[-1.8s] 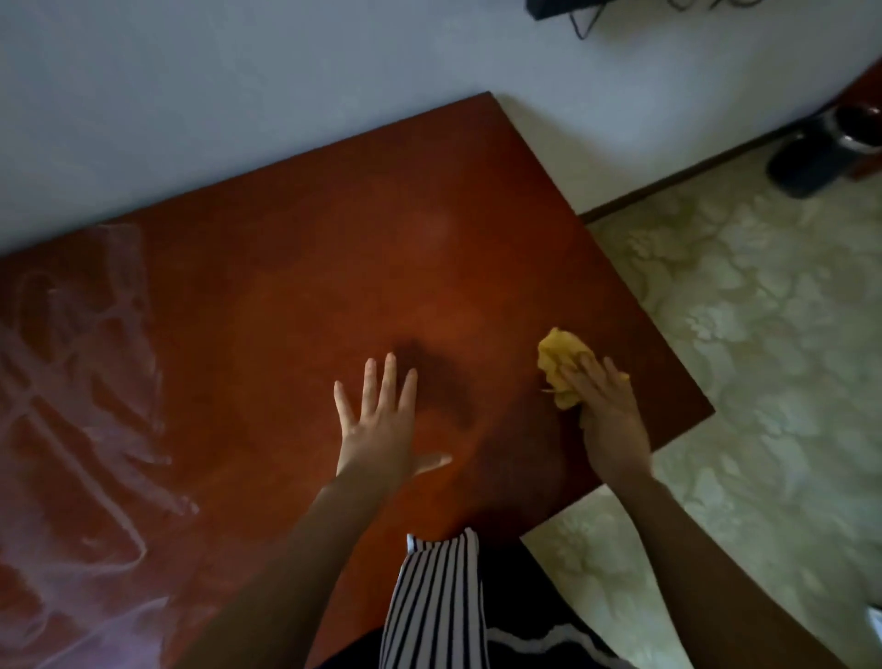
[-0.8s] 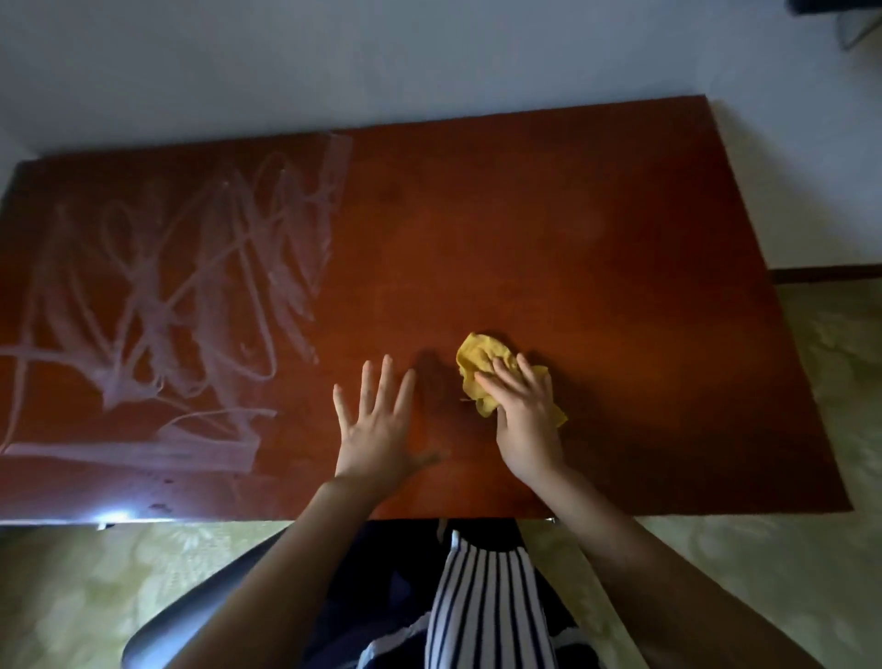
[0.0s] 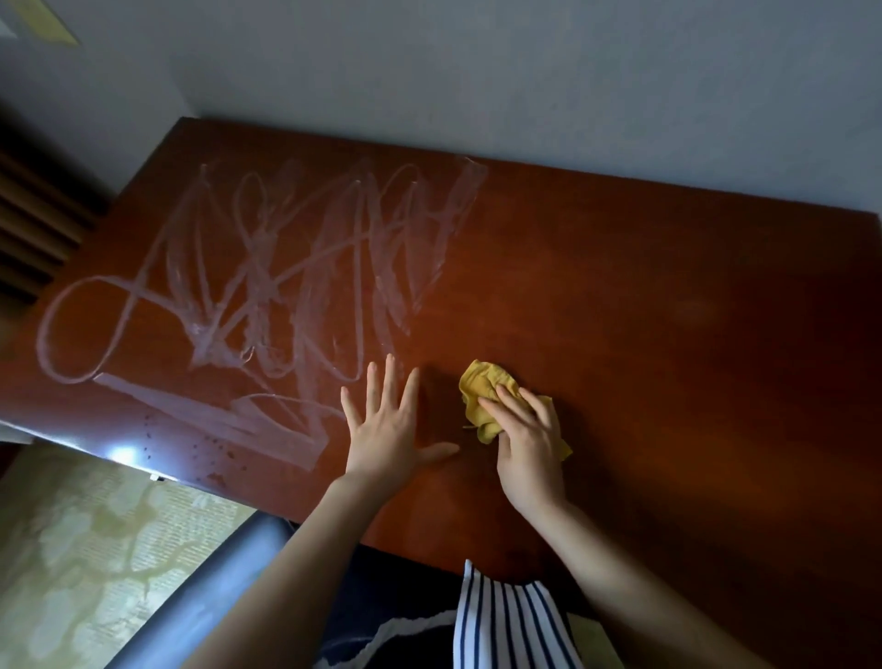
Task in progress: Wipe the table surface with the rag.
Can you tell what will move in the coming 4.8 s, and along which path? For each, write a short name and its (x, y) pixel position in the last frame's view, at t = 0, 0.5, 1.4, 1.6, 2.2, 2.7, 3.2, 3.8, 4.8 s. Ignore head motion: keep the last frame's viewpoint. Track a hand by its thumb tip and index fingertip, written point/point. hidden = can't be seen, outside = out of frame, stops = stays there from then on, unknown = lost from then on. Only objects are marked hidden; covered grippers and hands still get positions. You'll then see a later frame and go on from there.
yellow rag: (495, 399) (480, 329) (422, 410) (460, 371) (497, 308) (383, 361) (287, 452) (383, 436) (353, 442)
left hand: (461, 439)/(413, 358) (389, 369)/(371, 289) (315, 406)/(360, 325) (325, 400)/(366, 322) (324, 409)/(353, 324) (235, 433)/(287, 350) (182, 477)/(241, 404) (186, 471)/(228, 379) (168, 458)/(220, 364)
right hand: (507, 434)/(483, 397) (476, 362)/(473, 326) (404, 450)/(419, 410) (448, 412)/(456, 374) (494, 345)/(493, 310) (378, 401)/(379, 363) (275, 494)/(289, 459) (354, 467)/(388, 430) (352, 497)/(351, 442)

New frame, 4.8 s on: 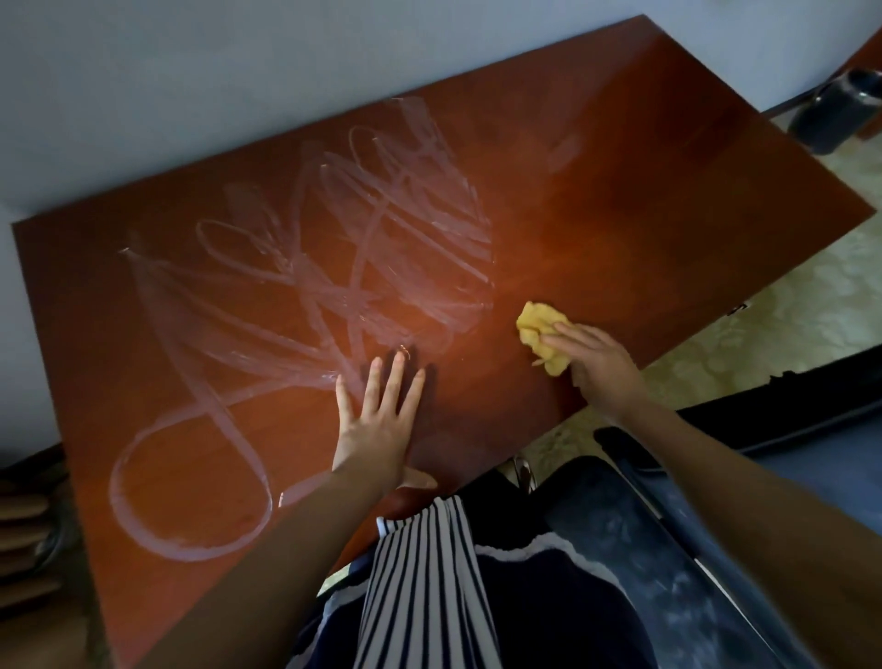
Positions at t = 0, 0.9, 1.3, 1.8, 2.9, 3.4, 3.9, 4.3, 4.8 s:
yellow rag: (546, 337) (442, 424) (511, 382) (523, 225) (564, 253) (474, 183) (411, 293) (472, 331) (486, 205)
left hand: (439, 479)/(416, 361) (420, 412)/(407, 337) (468, 407)/(450, 326) (472, 394)/(458, 314) (481, 352)/(484, 291) (472, 345)/(471, 290) (446, 351)/(445, 344) (443, 338)/(440, 323) (459, 284)/(453, 244)
right hand: (585, 366)/(547, 337) (461, 451)/(431, 435) (543, 407)/(512, 385) (536, 251)/(520, 218) (588, 285)/(565, 256) (493, 199)/(468, 180) (442, 305)/(409, 303) (515, 328)/(475, 335) (523, 217)/(490, 205)

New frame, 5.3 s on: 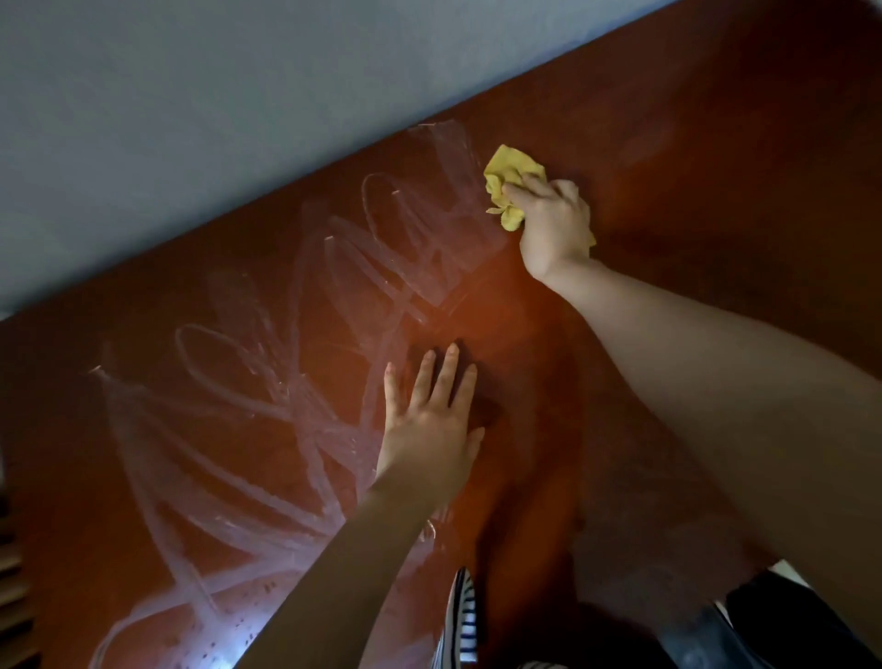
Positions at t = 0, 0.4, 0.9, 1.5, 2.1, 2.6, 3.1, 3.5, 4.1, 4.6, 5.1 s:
yellow rag: (515, 186) (486, 321) (514, 557) outside (831, 532) (539, 538) (535, 450) (557, 259) (518, 302) (641, 489) (767, 325)
left hand: (483, 414)/(471, 350) (479, 440)/(463, 367) (497, 558)/(472, 529) outside (468, 570)/(478, 530) (456, 572)/(465, 539) (455, 510)/(454, 462) (468, 437)/(459, 365) (508, 479)/(463, 351) (524, 476)/(462, 353) (542, 397)/(492, 295)
right hand: (533, 208)/(502, 182) (522, 349)/(484, 332) (558, 580)/(510, 542) outside/(678, 649) (732, 560)/(744, 534) (548, 570)/(557, 504) (552, 490)/(530, 459) (556, 291)/(551, 264) (520, 334)/(496, 311) (654, 533)/(626, 494) (764, 363)/(761, 325)

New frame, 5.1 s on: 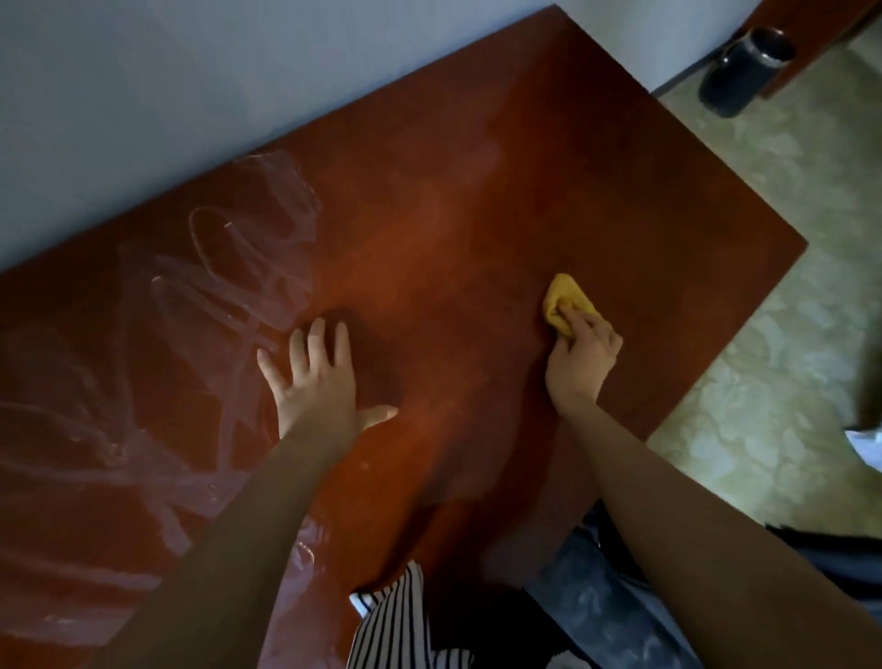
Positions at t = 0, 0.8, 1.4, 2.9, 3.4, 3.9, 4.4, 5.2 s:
yellow rag: (568, 305) (346, 247) (334, 185) (274, 222) (184, 238) (316, 314) (327, 138) (373, 353)
left hand: (398, 399)/(337, 313) (383, 411)/(347, 310) (366, 419)/(345, 317) (360, 403)/(330, 323) (362, 409)/(316, 339) (359, 402)/(322, 341) (357, 392)/(323, 336) (386, 457)/(314, 387)
right hand: (571, 336)/(565, 306) (374, 264)/(338, 254) (373, 194)/(338, 190) (319, 225)/(276, 228) (225, 244)/(174, 255) (361, 310)/(314, 327) (360, 149)/(327, 142) (396, 378)/(354, 364)

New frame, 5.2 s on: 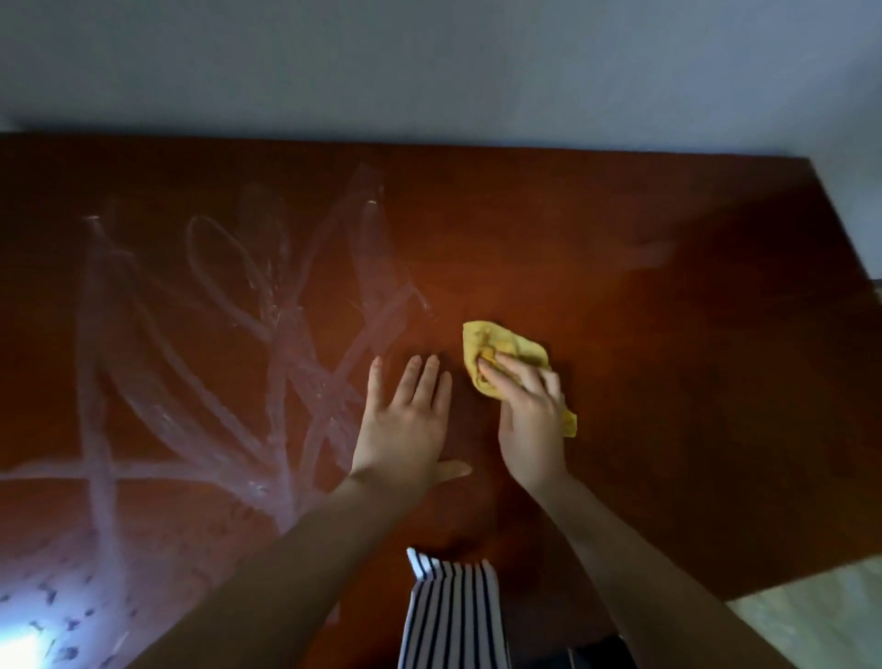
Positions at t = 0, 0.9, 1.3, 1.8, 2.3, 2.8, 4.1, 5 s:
yellow rag: (504, 359) (397, 286) (396, 270) (427, 390) (428, 191) (368, 193) (425, 241) (337, 572)
left hand: (473, 454)/(448, 356) (357, 414)/(317, 321) (355, 397)/(309, 304) (371, 367)/(332, 284) (375, 354)/(334, 280) (365, 348)/(333, 279) (324, 369)/(309, 310) outside/(246, 558)
right hand: (511, 392)/(483, 359) (429, 312)/(389, 291) (416, 307)/(378, 273) (476, 409)/(420, 400) (459, 217)/(427, 200) (392, 217)/(352, 198) (425, 274)/(398, 236) (340, 622)/(307, 559)

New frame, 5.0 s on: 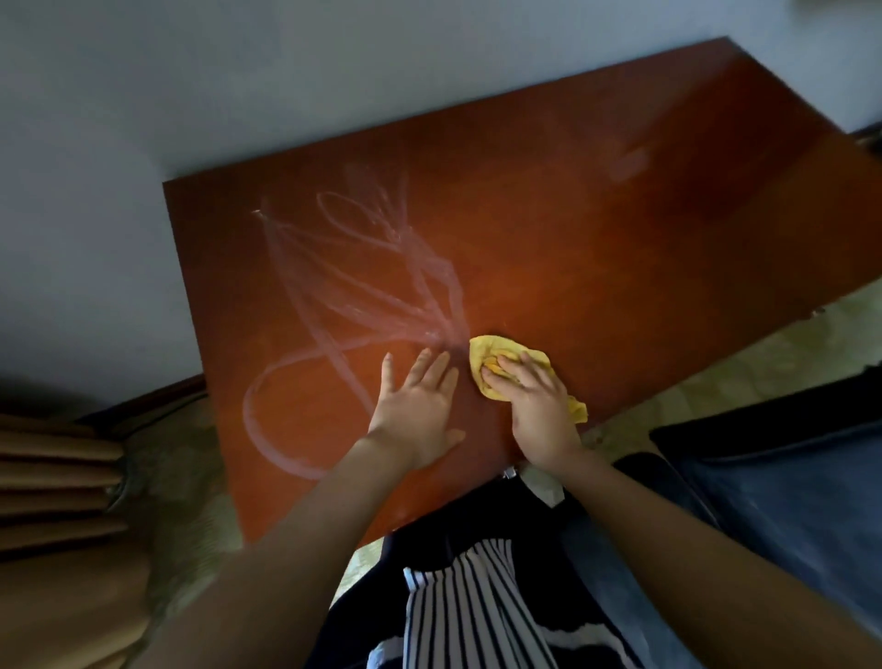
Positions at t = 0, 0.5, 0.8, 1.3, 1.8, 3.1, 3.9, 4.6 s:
yellow rag: (509, 368) (542, 407) (625, 330) (675, 279) (582, 350) (457, 426) (321, 488) (446, 404)
left hand: (467, 427)/(454, 357) (484, 450)/(497, 376) (510, 424)/(538, 327) (516, 384)/(535, 327) (440, 457)/(465, 385) (311, 567)/(230, 485) (280, 591)/(231, 483) (294, 583)/(230, 487)
right hand: (523, 399)/(484, 369) (584, 445)/(536, 420) (659, 370)/(617, 334) (644, 298)/(659, 281) (557, 366)/(561, 349) (476, 461)/(451, 436) (352, 526)/(307, 516) (471, 439)/(444, 416)

